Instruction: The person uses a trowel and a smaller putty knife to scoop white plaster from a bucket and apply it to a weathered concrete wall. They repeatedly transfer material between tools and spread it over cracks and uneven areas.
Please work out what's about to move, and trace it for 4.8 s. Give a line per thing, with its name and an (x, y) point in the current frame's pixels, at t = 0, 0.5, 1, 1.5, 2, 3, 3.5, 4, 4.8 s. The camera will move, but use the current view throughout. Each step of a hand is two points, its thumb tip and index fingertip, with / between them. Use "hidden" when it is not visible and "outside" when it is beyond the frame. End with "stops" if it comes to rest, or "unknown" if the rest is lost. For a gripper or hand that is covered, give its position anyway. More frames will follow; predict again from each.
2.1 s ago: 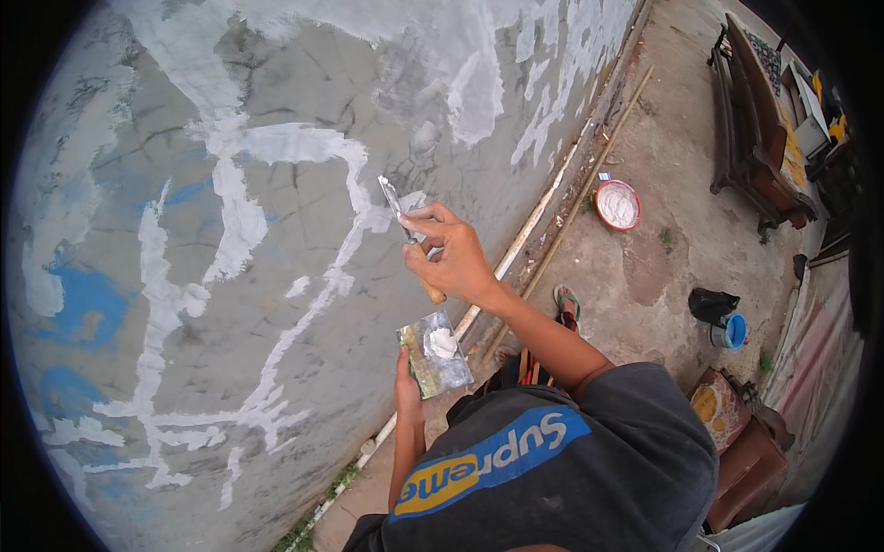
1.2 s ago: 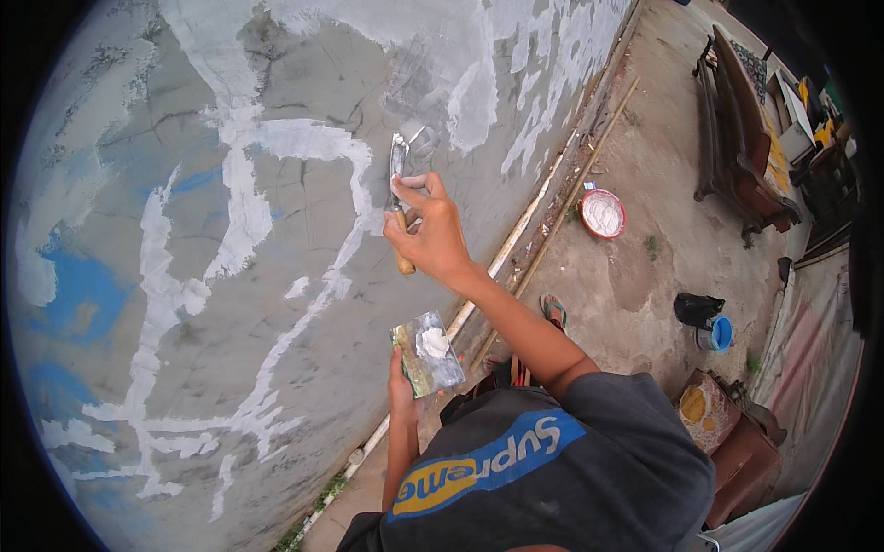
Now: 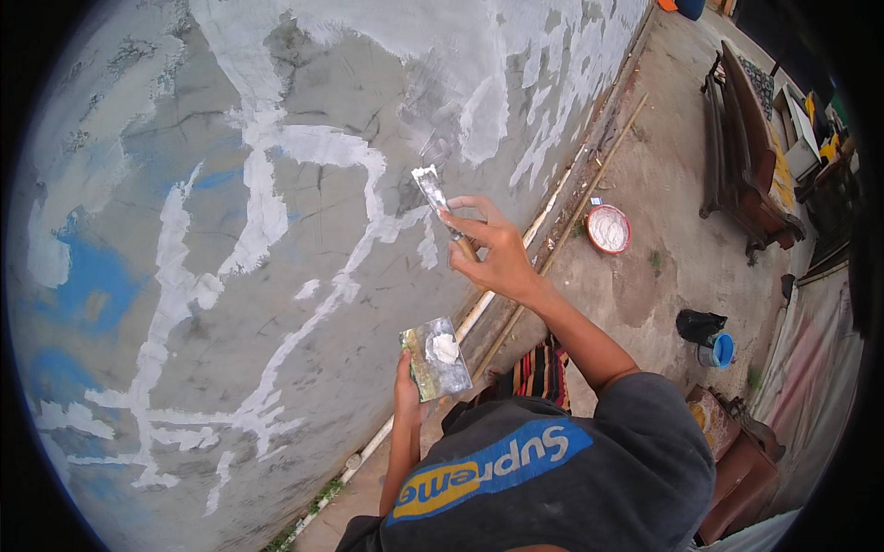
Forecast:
putty knife with wooden handle: (445, 214) (448, 164) (452, 158) (482, 188) (489, 195) (443, 162) (444, 168) (481, 201) (490, 301)
rectangular metal trowel with plaster: (435, 359) (458, 367) (466, 365) (465, 367) (464, 371) (467, 361) (468, 358) (459, 366) (460, 324)
left hand: (403, 350)/(422, 341) (424, 358)/(439, 349) (435, 359)/(449, 350) (433, 361)/(446, 353) (433, 367)/(446, 359) (438, 356)/(451, 350) (436, 355)/(449, 348) (428, 362)/(440, 355) (438, 314)/(452, 301)
right hand: (456, 248)/(441, 214) (455, 181)/(434, 161) (473, 183)/(445, 159) (483, 204)/(474, 186) (507, 215)/(489, 199) (467, 175)/(441, 166) (462, 198)/(436, 171) (490, 229)/(473, 206) (516, 313)/(486, 301)

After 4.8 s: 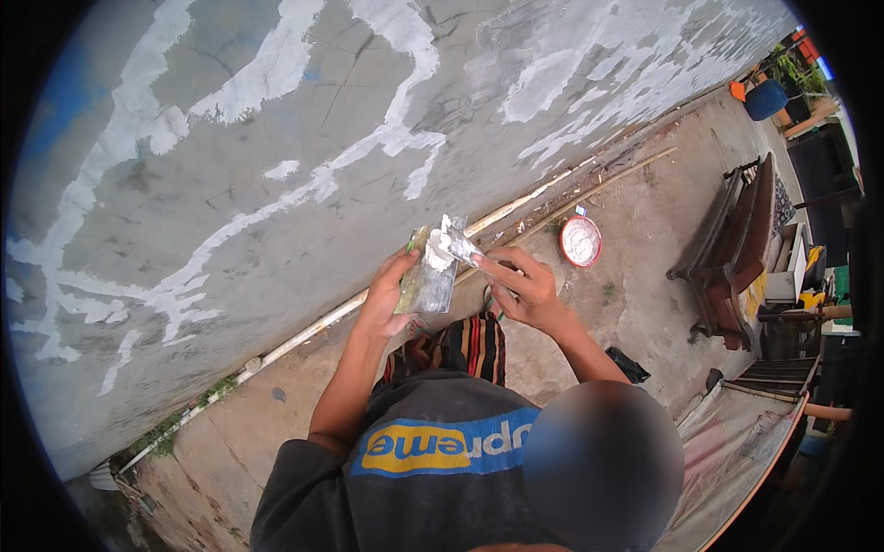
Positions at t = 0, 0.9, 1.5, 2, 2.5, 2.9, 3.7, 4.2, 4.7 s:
putty knife with wooden handle: (477, 258) (583, 244) (619, 236) (635, 235) (635, 260) (625, 257) (628, 236) (610, 273) (604, 221)
rectangular metal trowel with plaster: (430, 269) (507, 275) (549, 268) (553, 267) (557, 277) (553, 284) (535, 268) (515, 258) (530, 249)
left hand: (413, 249)/(429, 241) (504, 260)/(534, 242) (543, 266)/(563, 250) (545, 266)/(566, 254) (556, 273)/(577, 267) (548, 281)/(569, 268) (526, 261)/(541, 255) (502, 255)/(515, 258) (523, 261)/(539, 253)
right hand: (495, 281)/(475, 257) (592, 234)/(582, 259) (629, 228)/(615, 249) (637, 249)/(639, 225) (637, 262)/(648, 251) (632, 258)/(623, 265) (635, 239)/(633, 238) (619, 278)/(618, 271) (612, 226)/(604, 223)

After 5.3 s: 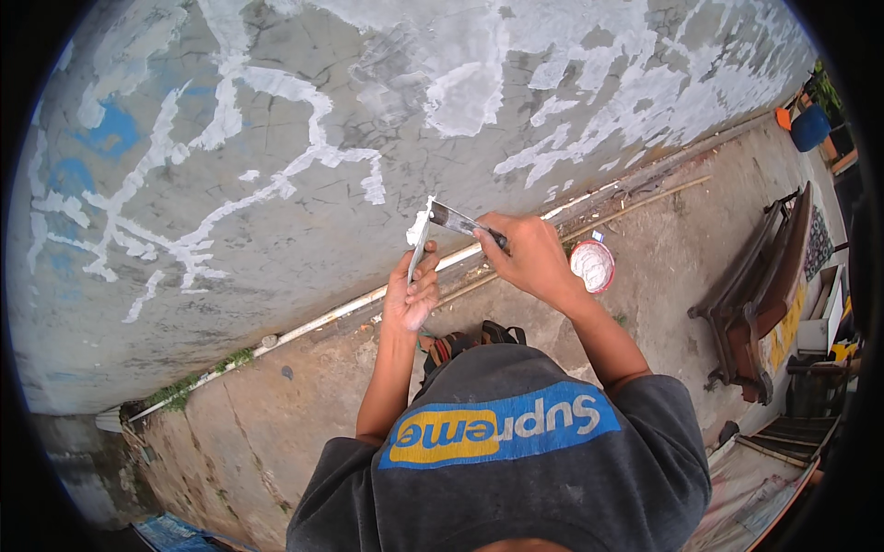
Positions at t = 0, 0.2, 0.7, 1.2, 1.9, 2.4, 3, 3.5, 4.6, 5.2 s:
putty knife with wooden handle: (475, 229) (466, 248) (486, 245) (460, 255) (531, 277) (529, 285) (511, 297) (506, 274) (520, 244) (458, 212)
rectangular metal trowel with plaster: (420, 241) (417, 240) (417, 246) (411, 241) (442, 311) (445, 309) (453, 299) (448, 292) (424, 308) (259, 283)
left hand: (415, 251)/(427, 245) (413, 252)/(423, 246) (410, 254)/(423, 249) (403, 253)/(417, 248) (445, 281)/(443, 271) (445, 283)/(437, 273) (449, 278)/(449, 275) (441, 272)/(445, 271) (402, 299)/(406, 294) (232, 275)/(241, 260)
right hand: (482, 235)/(483, 230) (472, 252)/(475, 245) (491, 256)/(475, 239) (486, 274)/(458, 251) (537, 274)/(538, 270) (532, 282)/(529, 280) (513, 297)/(513, 295) (526, 272)/(509, 261) (528, 250)/(512, 233) (463, 214)/(460, 192)

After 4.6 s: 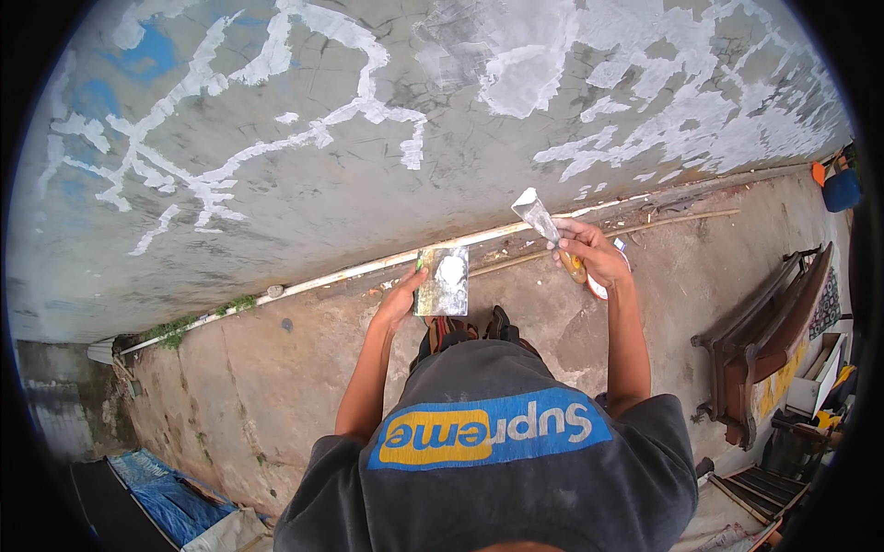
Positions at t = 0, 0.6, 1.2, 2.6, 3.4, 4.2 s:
putty knife with wooden handle: (552, 235) (497, 191) (369, 33) (356, 28) (413, 28) outside
rectangular metal trowel with plaster: (442, 282) (277, 230) (266, 211) (292, 228) (296, 232) (313, 235)
left hand: (422, 269)/(426, 265) (250, 218)/(262, 204) (246, 186)/(263, 177) (277, 203)/(293, 196) (282, 205)/(297, 199) (301, 210)/(319, 204)
right hand: (560, 242)/(546, 222) (502, 193)/(501, 171) (359, 66)/(369, 28) (346, 57)/(360, 25) (396, 56)/(412, 24) (422, 19)/outside

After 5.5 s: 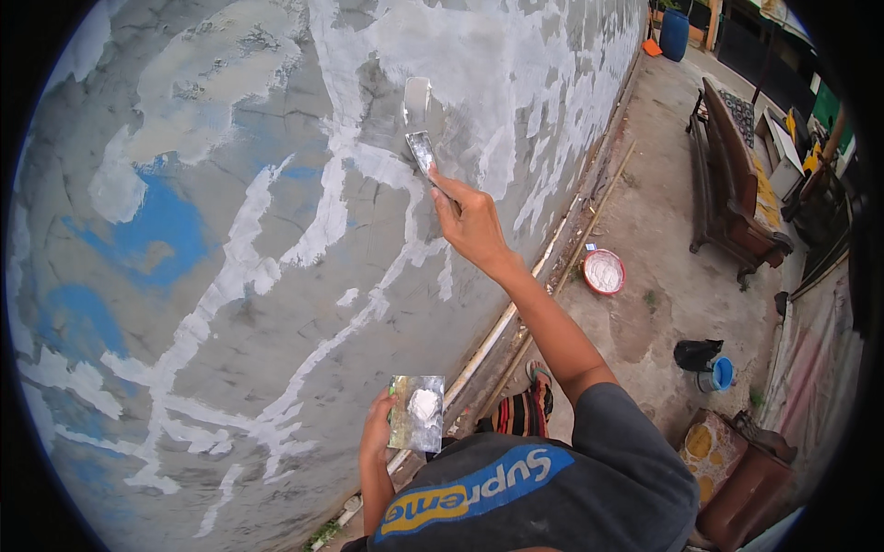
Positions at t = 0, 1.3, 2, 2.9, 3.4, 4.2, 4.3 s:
putty knife with wooden handle: (431, 172) (446, 105) (411, 117) (410, 166) (409, 133) (409, 75) (407, 77)
right hand: (438, 188)/(432, 162) (455, 122)/(448, 104) (409, 143)/(407, 109) (422, 173)/(413, 146) (414, 150)/(406, 117) (418, 93)/(411, 74) (416, 97)/(407, 78)

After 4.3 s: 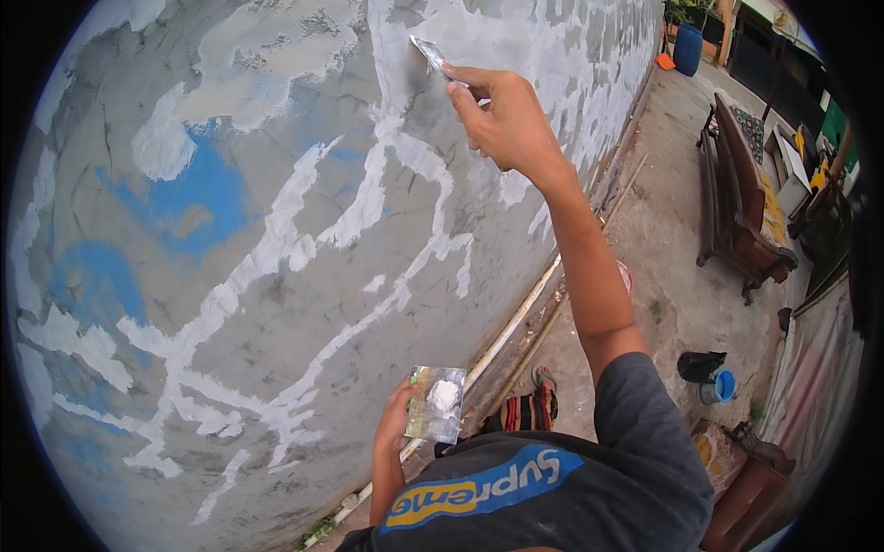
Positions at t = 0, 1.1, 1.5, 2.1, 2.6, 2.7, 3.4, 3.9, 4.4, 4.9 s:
putty knife with wooden handle: (447, 75) (424, 119) (447, 114) (434, 84) (440, 123) (430, 146) (431, 192) (435, 177) (431, 148) (423, 175)
right hand: (457, 93)/(446, 76) (417, 143)/(423, 109) (443, 140)/(440, 112) (434, 110)/(429, 83) (436, 137)/(433, 110) (427, 159)/(423, 130) (437, 204)/(431, 171) (442, 192)/(432, 164) (426, 165)/(423, 134) (421, 193)/(416, 159)

